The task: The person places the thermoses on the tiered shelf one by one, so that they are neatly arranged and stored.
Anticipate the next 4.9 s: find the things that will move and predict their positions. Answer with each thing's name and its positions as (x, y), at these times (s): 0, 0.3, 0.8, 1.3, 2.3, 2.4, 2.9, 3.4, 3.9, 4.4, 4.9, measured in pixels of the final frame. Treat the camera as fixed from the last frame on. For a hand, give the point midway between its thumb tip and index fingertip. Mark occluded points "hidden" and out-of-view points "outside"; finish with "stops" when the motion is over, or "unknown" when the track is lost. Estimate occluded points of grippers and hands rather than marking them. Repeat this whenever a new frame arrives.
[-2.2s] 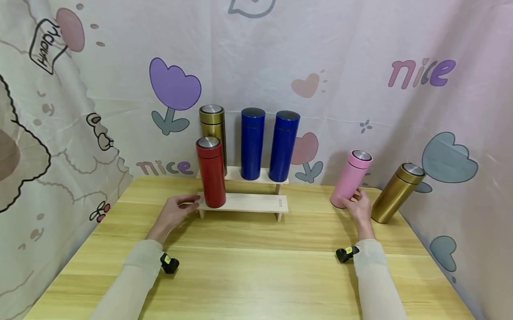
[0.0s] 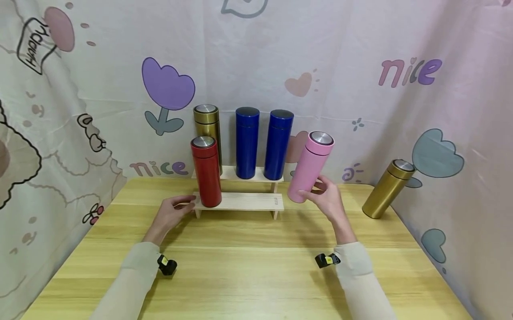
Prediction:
pink thermos: (310, 167) (306, 169) (301, 170) (294, 173) (266, 171) (265, 171) (257, 172) (252, 173) (249, 173) stops
right hand: (300, 184) (296, 185) (290, 187) (285, 189) (259, 189) (256, 188) (253, 188) (248, 189) (245, 189) stops

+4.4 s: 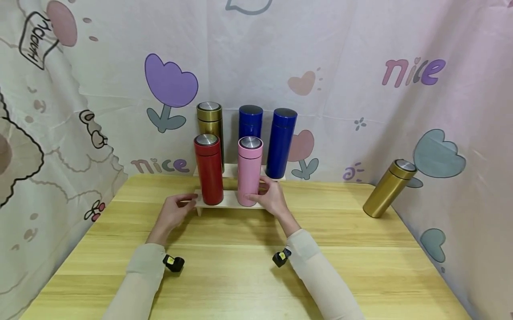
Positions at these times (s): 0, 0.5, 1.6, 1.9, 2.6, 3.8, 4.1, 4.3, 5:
right hand: (244, 187) (243, 188) (319, 188) (343, 194) (378, 210) (382, 208) (381, 207) stops

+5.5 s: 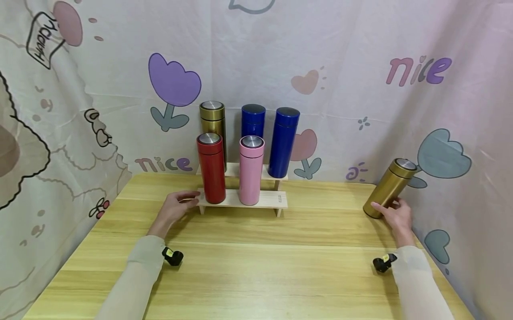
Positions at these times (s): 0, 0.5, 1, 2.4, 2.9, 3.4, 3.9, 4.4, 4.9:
gold thermos: (390, 188) (379, 181) (365, 175) (323, 171) (310, 173) (302, 174) (294, 171) (288, 171) (285, 171)
right hand: (384, 202) (370, 193) (356, 188) (315, 186) (302, 188) (294, 188) (288, 186) (281, 185) (278, 185)

